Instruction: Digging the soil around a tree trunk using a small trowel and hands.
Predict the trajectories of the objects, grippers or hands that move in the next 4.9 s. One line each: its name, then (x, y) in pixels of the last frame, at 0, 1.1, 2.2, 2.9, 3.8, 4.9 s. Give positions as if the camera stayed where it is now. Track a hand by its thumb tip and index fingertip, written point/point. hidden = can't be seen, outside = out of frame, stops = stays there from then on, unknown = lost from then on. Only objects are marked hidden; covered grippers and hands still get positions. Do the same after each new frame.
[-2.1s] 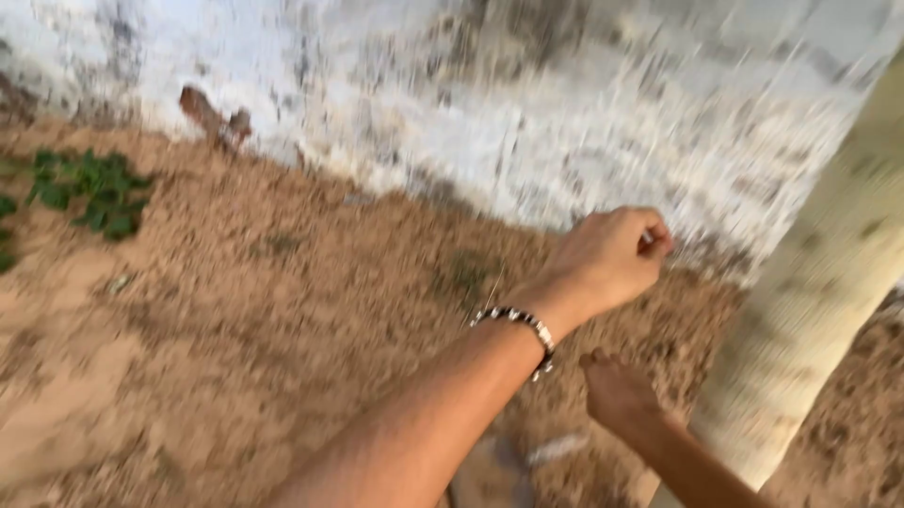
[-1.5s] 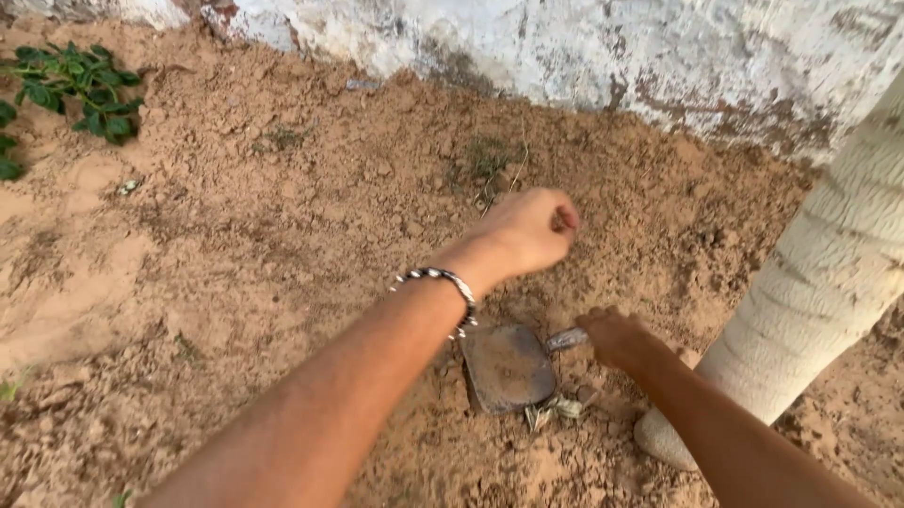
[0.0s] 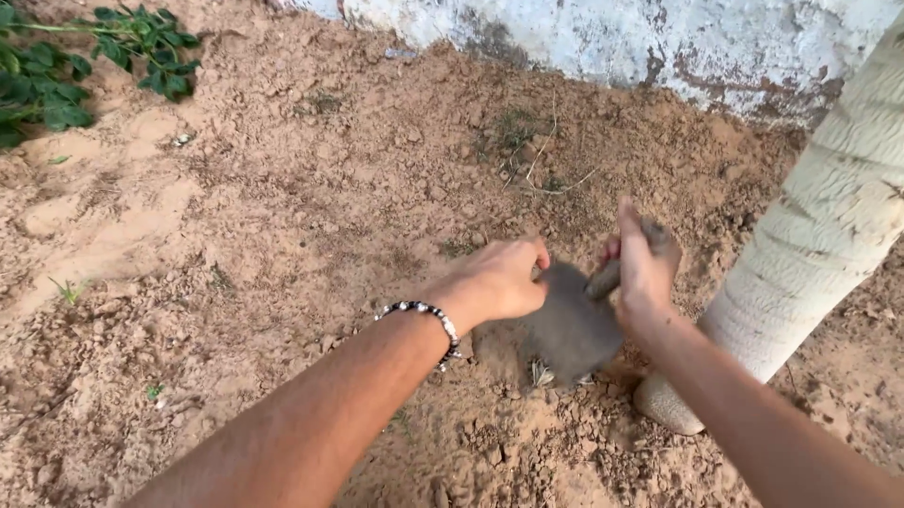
small metal trowel with wooden handle: (586, 308) (552, 337) (581, 367) (584, 319) (570, 318) (563, 295)
left hand: (535, 291)/(538, 268) (490, 340)/(508, 298) (502, 477)/(525, 425) (521, 462)/(511, 387) (496, 369)/(485, 339) (505, 326)/(501, 326)
right hand: (635, 217)/(622, 238) (535, 298)/(536, 337) (584, 317)/(596, 322) (622, 252)/(625, 272) (591, 246)/(585, 275) (593, 233)/(611, 244)

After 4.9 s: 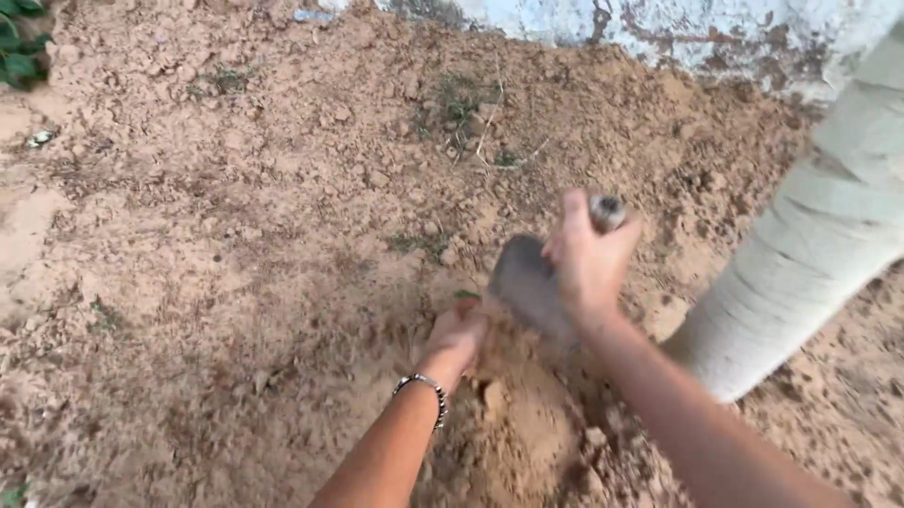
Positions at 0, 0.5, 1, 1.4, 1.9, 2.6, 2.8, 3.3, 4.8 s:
small metal trowel with wooden handle: (548, 278) (551, 327) (582, 382) (588, 429) (565, 378) (561, 417) (562, 430) (544, 343) (598, 449)
left hand: (482, 310)/(477, 309) (493, 329)/(467, 312) (502, 372)/(440, 367) (488, 391)/(432, 386) (492, 365)/(445, 372) (471, 401)/(430, 390) (471, 385)/(432, 377) (454, 342)/(436, 343) (477, 406)/(427, 380)
right hand: (573, 197)/(595, 208) (565, 256)/(565, 266) (598, 268)/(598, 284) (602, 320)/(607, 349) (555, 299)/(564, 310) (555, 344)/(557, 355) (570, 345)/(577, 364) (529, 269)/(523, 302) (590, 380)/(598, 385)

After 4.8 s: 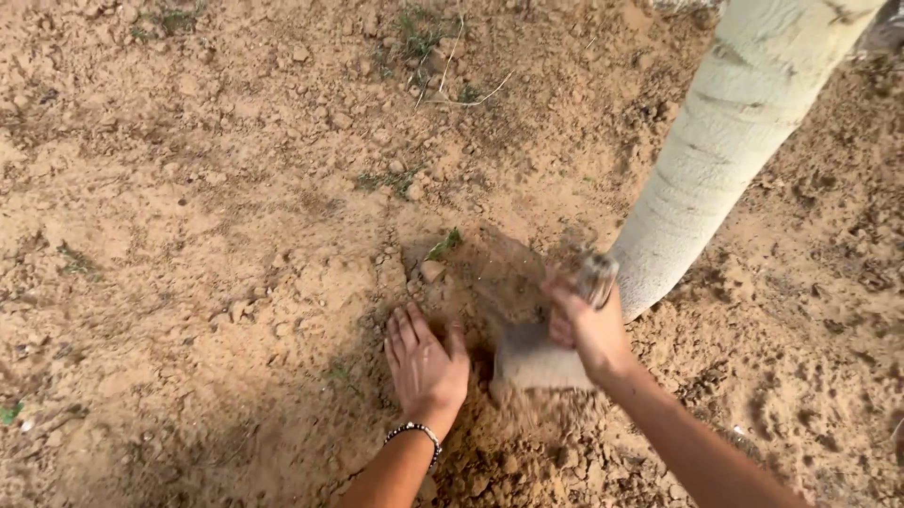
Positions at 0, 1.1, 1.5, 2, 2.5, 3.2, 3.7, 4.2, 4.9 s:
small metal trowel with wooden handle: (554, 341) (603, 355) (679, 404) (666, 383) (692, 408) (709, 408) (740, 353) (707, 379) (753, 401)
left hand: (448, 320)/(401, 301) (542, 410)/(553, 404) (555, 417)/(567, 404) (615, 384)/(620, 356) (644, 397)/(625, 361) (617, 403)/(599, 343) (619, 413)/(595, 357) (610, 396)/(590, 340) (627, 415)/(605, 357)
right hand: (547, 284)/(554, 288) (593, 318)/(596, 336) (676, 336)/(678, 355) (661, 309)/(661, 331) (719, 343)/(750, 355) (744, 358)/(747, 379) (791, 287)/(821, 286) (723, 333)/(737, 360) (784, 321)/(782, 334)

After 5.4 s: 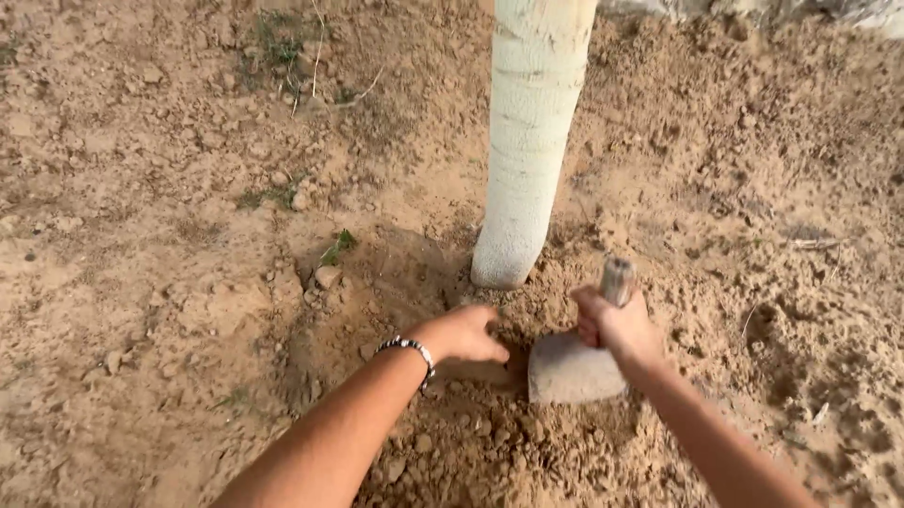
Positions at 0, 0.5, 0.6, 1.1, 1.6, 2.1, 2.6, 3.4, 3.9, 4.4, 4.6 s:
small metal trowel with wooden handle: (582, 356) (554, 321) (534, 343) (518, 335) (499, 304) (475, 323) (437, 244) (422, 251) (365, 219) (393, 221) (382, 268)
left hand: (508, 360)/(496, 317) (474, 356)/(469, 318) (469, 358)/(468, 318) (442, 351)/(436, 312) (416, 323)/(381, 288) (390, 316)/(329, 309) (373, 295)/(319, 300) (368, 255)/(363, 266) (351, 258)/(322, 245) (345, 267)/(324, 255) (343, 285)/(319, 264)
right hand: (563, 294)/(576, 315) (574, 263)/(578, 286) (555, 285)/(563, 290) (544, 276)/(538, 285) (518, 256)/(513, 271) (460, 283)/(454, 298) (411, 195)/(415, 231) (408, 191)/(411, 214) (344, 188)/(353, 218) (354, 183)/(363, 197) (353, 249)/(355, 261)

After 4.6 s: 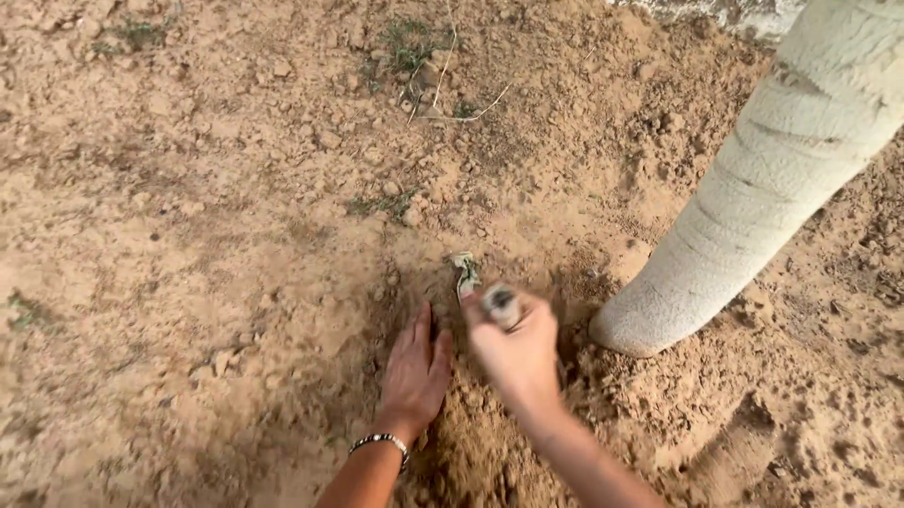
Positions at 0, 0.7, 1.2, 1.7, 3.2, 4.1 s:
small metal trowel with wooden handle: (506, 325) (538, 319) (550, 346) (575, 352) (551, 357) (639, 476)
left hand: (449, 327)/(419, 295) (447, 337)/(418, 315) (451, 336)/(423, 318) (454, 328)/(417, 310) (504, 375)/(468, 321) (527, 448)/(519, 443)
right hand: (475, 298)/(477, 311) (525, 241)/(527, 263) (570, 277)/(567, 302) (579, 277)/(582, 303) (538, 310)/(552, 326) (645, 425)/(658, 467)

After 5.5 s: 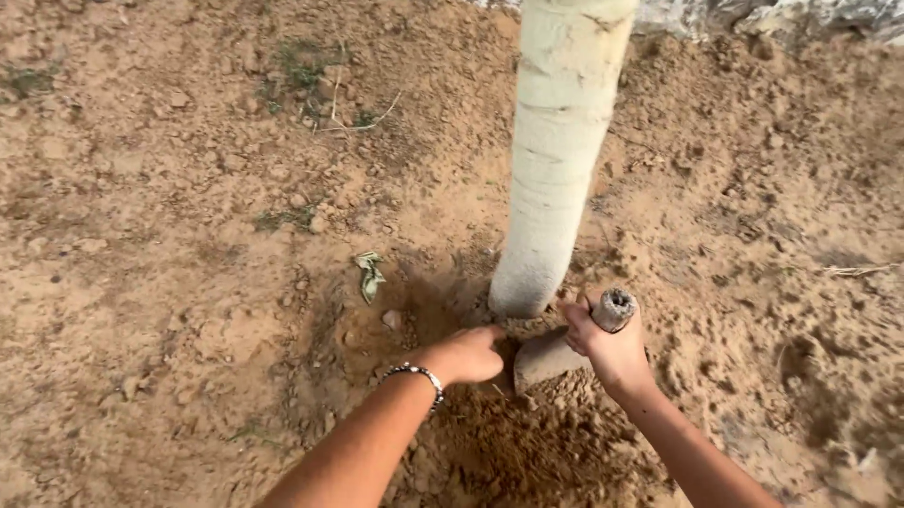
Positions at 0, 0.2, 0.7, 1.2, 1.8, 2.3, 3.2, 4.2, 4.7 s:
small metal trowel with wooden handle: (559, 350) (577, 372) (548, 351) (552, 342) (497, 339) (415, 330) (409, 253) (454, 293) (420, 285)
left hand: (483, 368)/(493, 335) (478, 364)/(498, 330) (474, 365)/(480, 337) (409, 368)/(414, 324) (387, 337)/(349, 311) (349, 338)/(311, 334) (355, 258)/(329, 254) (365, 254)/(338, 248) (363, 282)/(331, 270)
right hand: (571, 312)/(584, 324) (583, 331)/(599, 352) (563, 294)/(569, 297) (576, 277)/(575, 279) (500, 281)/(509, 298) (373, 282)/(377, 307) (397, 231)/(403, 249) (430, 261)/(429, 284) (423, 225)/(429, 236)

